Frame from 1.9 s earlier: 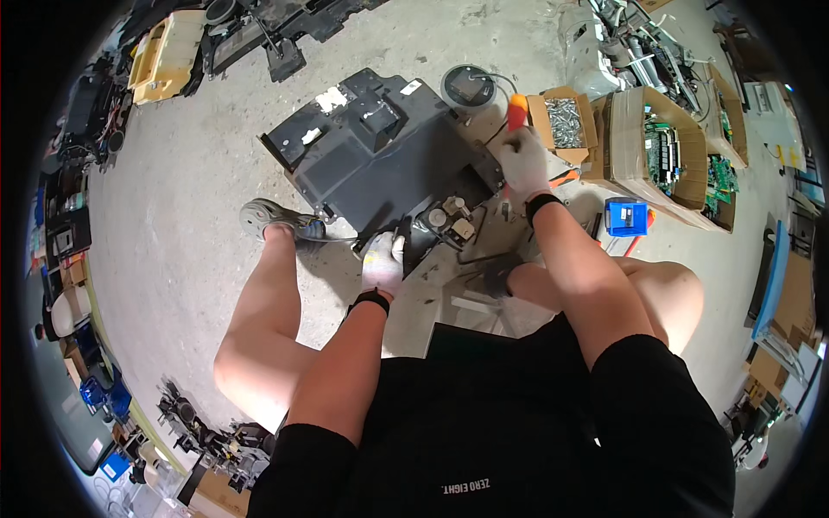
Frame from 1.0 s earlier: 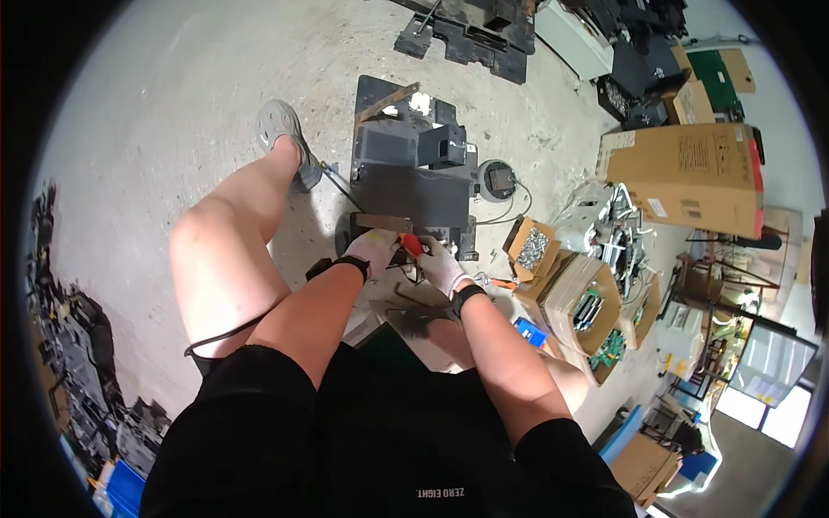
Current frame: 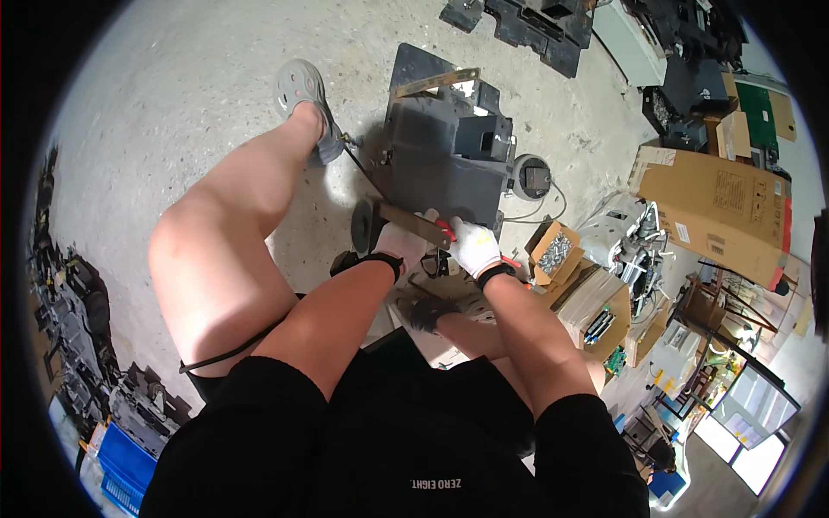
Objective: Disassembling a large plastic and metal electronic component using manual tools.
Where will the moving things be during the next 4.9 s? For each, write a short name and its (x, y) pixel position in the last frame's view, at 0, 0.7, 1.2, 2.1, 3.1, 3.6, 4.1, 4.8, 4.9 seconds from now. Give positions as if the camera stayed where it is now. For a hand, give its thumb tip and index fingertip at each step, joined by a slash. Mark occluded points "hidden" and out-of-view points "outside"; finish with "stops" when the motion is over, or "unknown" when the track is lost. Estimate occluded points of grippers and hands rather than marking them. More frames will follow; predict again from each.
large black plastic and metal assembly: (444, 158) (445, 163) (443, 162) (441, 156) (431, 136) (424, 141) (420, 135) (417, 120) (419, 116)
red and orange screwdriver: (462, 238) (451, 250) (452, 244) (443, 231) (431, 203) (402, 187) (414, 191) (490, 192) (497, 190)
left hand: (439, 236)/(430, 221) (435, 218)/(427, 225) (431, 211)/(421, 220) (425, 226)/(417, 207) (452, 177)/(451, 161) (337, 109)/(318, 126) (331, 94)/(335, 125) (426, 142)/(410, 168) (424, 143)/(413, 169)
right hand: (445, 238)/(454, 230) (426, 238)/(437, 234) (430, 228)/(433, 225) (431, 225)/(431, 219) (415, 189)/(413, 191) (370, 177)/(370, 173) (384, 187)/(383, 174) (416, 191)/(416, 185) (419, 192)/(419, 184)

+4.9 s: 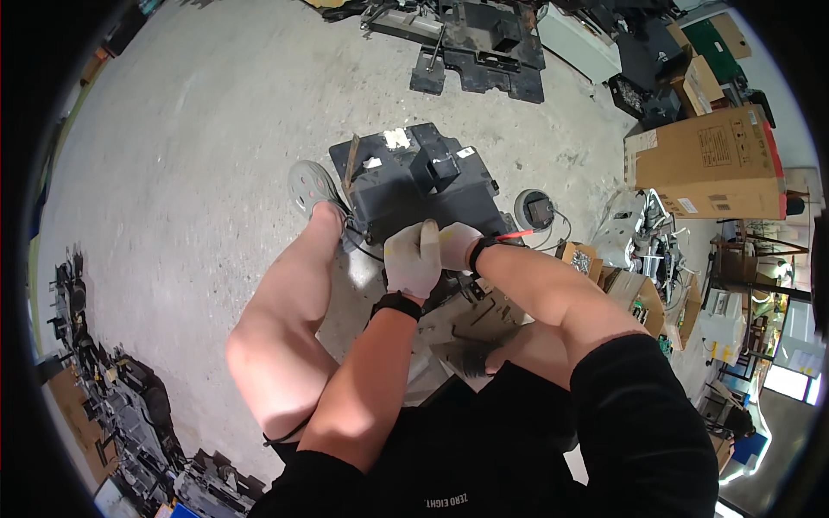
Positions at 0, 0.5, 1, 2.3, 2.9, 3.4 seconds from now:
large black plastic and metal assembly: (420, 194) (432, 194) (444, 201) (459, 220) (453, 213) (452, 219)
red and orange screwdriver: (504, 236) (456, 246) (426, 264) (467, 302) (462, 296) (465, 304)
left hand: (430, 222)/(427, 243) (421, 232)/(418, 253) (407, 238)/(408, 252) (454, 310)/(443, 289) (462, 305)/(445, 296) (464, 308)/(457, 295)
right hand: (439, 257)/(437, 249) (446, 262)/(437, 246) (430, 269)/(425, 258) (493, 313)/(497, 306) (498, 290)/(499, 287) (468, 312)/(471, 306)

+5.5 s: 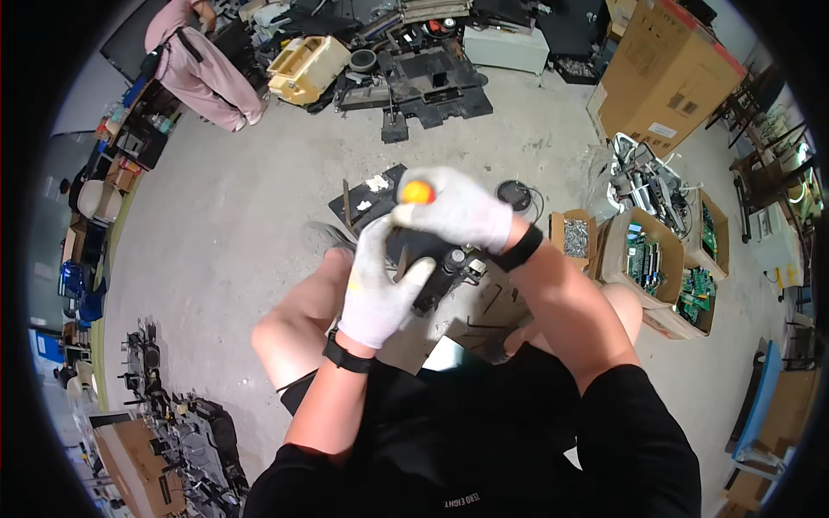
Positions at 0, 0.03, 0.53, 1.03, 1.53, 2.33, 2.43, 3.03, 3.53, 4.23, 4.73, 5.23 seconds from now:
large black plastic and metal assembly: (404, 231) (404, 231) (404, 231) (401, 215) (410, 207) (421, 208) (422, 208) (402, 205) (401, 206) (404, 207) (413, 207) (416, 209)
red and orange screwdriver: (418, 194) (412, 200) (423, 288) (419, 244) (412, 250) (425, 255) (426, 256) (408, 252) (413, 249) (405, 250) (422, 256) (405, 252)
dark metal hex key: (402, 263) (404, 263) (374, 270) (399, 294) (394, 300) (386, 303) (387, 304) (397, 307) (402, 294) (391, 298) (385, 298) (391, 303)
left hand: (411, 254)/(385, 221) (413, 255)/(385, 223) (374, 269)/(373, 263) (404, 297)/(408, 305) (392, 293)/(392, 295) (392, 292)/(389, 295) (394, 292)/(390, 296) (397, 297)/(402, 298) (406, 294)/(410, 293) (394, 296)/(396, 298) stops
right hand: (409, 202)/(419, 203) (396, 211)/(406, 213) (390, 241)/(399, 253) (408, 248)/(419, 242) (396, 250)/(402, 247) (392, 252)/(396, 249) (393, 253)/(399, 250) (401, 252)/(405, 251) (403, 256)/(411, 249) (400, 254)/(404, 250) (404, 261)/(409, 256) (405, 261)/(410, 256)

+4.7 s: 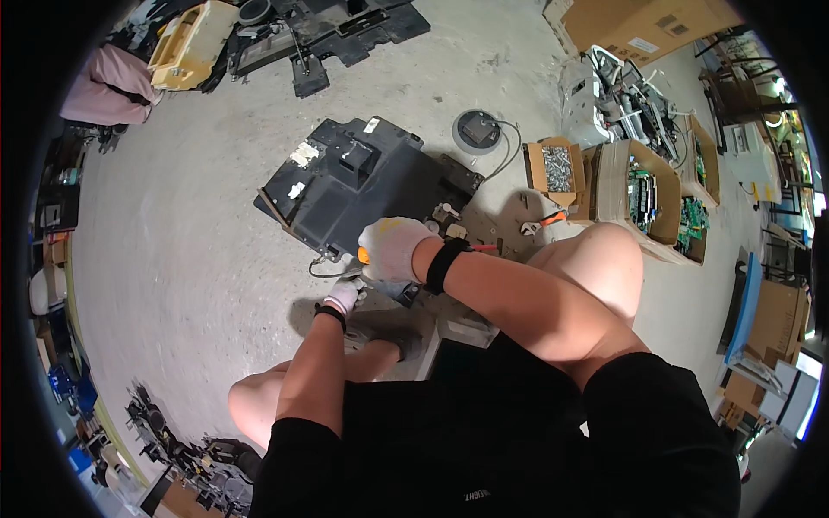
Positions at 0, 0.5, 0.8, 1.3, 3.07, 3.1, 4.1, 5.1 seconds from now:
large black plastic and metal assembly: (368, 194) (372, 195) (371, 196) (360, 198) (341, 215) stops
red and orange screwdriver: (395, 253) (373, 251) (374, 250) (362, 253) (396, 245) stops
dark metal hex key: (358, 284) (366, 289) (362, 287) (337, 289) (373, 281) stops
left hand: (364, 281)/(365, 285) (364, 276)/(366, 282) (358, 275)/(361, 281) (334, 281)/(343, 277) (381, 276)/(385, 271) stops
right hand: (376, 267)/(379, 254) (376, 265)/(379, 253) (372, 268)/(378, 254) (368, 265)/(375, 249) (381, 263)/(399, 249) stops

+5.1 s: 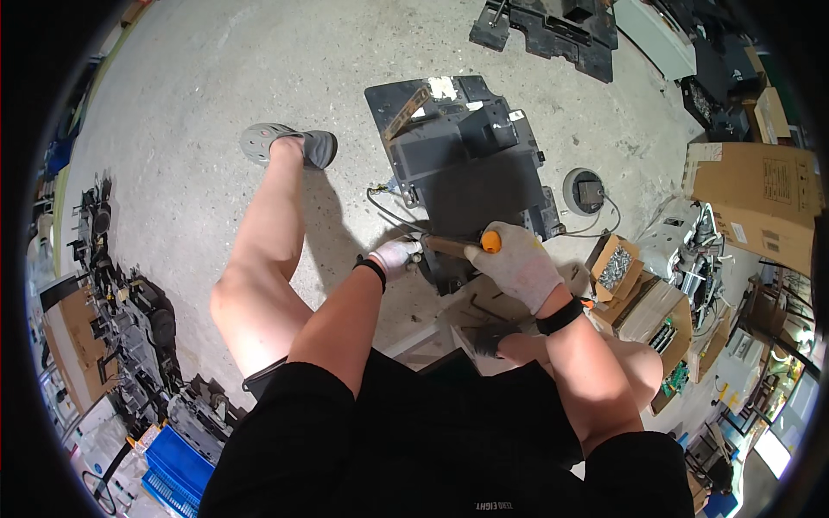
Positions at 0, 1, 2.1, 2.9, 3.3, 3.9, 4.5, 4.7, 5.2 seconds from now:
dark metal hex key: (413, 243) (413, 235) (405, 241) (388, 234) (401, 238) (389, 238) (391, 244) (384, 246) (381, 243)
left hand: (420, 242)/(422, 241) (422, 242)/(424, 243) (421, 245)/(425, 246) (421, 242)/(420, 244) (416, 240)/(420, 243) (420, 246)/(421, 248) (420, 249)/(425, 249) (411, 234)/(420, 238) (401, 227)/(415, 235)

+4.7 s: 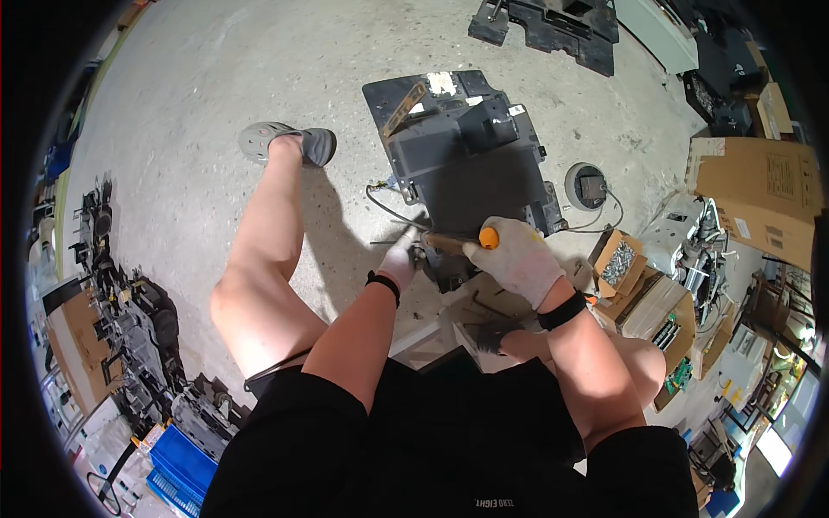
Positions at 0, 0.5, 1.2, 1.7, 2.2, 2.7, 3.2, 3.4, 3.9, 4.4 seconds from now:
large black plastic and metal assembly: (464, 171) (456, 171) (457, 163) (449, 175) (554, 200) (557, 206) (556, 209) (540, 201) (460, 188) (434, 175)
red and orange screwdriver: (490, 240) (480, 232) (553, 230) (527, 239) (551, 231) (571, 224) (580, 233) (565, 255) (524, 242) (536, 280)
dark metal hex key: (386, 242) (383, 239) (387, 239) (389, 239) (353, 213) hidden hidden hidden hidden hidden
left hand: (413, 230)/(423, 234) (403, 223)/(417, 231) (432, 228)/(431, 224) (415, 228)/(422, 231) (377, 200)/(386, 209) (443, 254)/(453, 215) (463, 229)/(438, 220) (408, 213)/(403, 213) (420, 245)/(420, 238) (425, 242)/(430, 231)
right hand: (470, 246)/(491, 243) (466, 246)/(482, 243) (485, 250)/(495, 243) (469, 251)/(485, 239) (500, 184)/(505, 179) (536, 177)/(529, 160) (529, 198)/(530, 187) (493, 237)/(504, 229) (492, 243)/(515, 247) (497, 244)/(507, 254)

